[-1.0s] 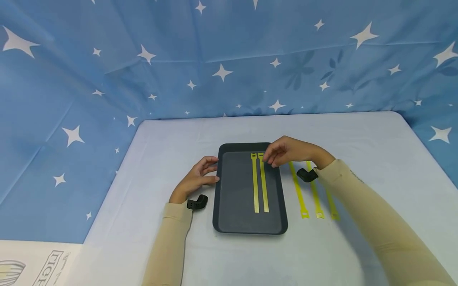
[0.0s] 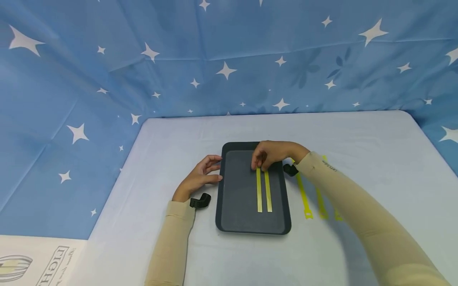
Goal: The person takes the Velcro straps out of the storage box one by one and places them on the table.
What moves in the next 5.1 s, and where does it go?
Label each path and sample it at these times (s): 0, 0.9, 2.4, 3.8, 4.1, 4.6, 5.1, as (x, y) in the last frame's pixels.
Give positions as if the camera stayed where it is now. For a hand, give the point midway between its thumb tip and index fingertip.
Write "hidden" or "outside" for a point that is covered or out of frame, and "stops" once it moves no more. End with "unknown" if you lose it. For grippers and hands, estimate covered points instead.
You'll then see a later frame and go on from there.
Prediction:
yellow Velcro strap: (259, 183) (259, 180) (263, 144) (304, 149) (314, 150) (331, 159) (342, 171)
right hand: (261, 170) (261, 169) (268, 153) (307, 152) (318, 153) (336, 162) (346, 171)

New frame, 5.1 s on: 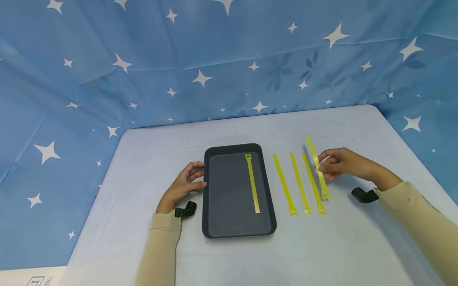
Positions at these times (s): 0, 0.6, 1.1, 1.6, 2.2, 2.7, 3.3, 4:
yellow Velcro strap: (318, 168) (323, 179) (325, 182) stops
right hand: (323, 167) (328, 179) (329, 184) (330, 179) (322, 165) (311, 158) (300, 154) (289, 153)

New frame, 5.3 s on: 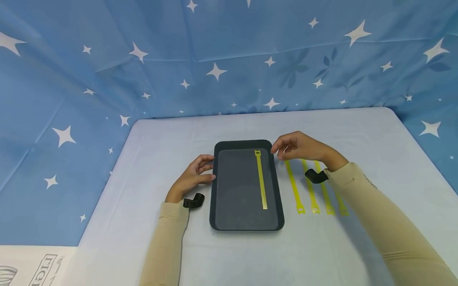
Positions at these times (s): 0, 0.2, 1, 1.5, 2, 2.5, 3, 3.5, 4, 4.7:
yellow Velcro strap: (261, 179) (261, 179) (261, 179) (261, 180) (258, 179) (244, 173) (247, 151) (262, 144) (275, 147) (296, 147)
right hand: (280, 156) (278, 157) (265, 163) (261, 167) (262, 168) (258, 165) (254, 154) (267, 148) (280, 148) (301, 147)

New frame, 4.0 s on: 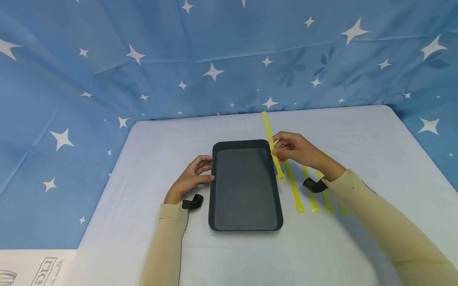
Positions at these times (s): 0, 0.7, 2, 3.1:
yellow Velcro strap: (273, 147) (294, 146) (329, 161) (344, 179)
right hand: (277, 148) (299, 147) (334, 158) (346, 175)

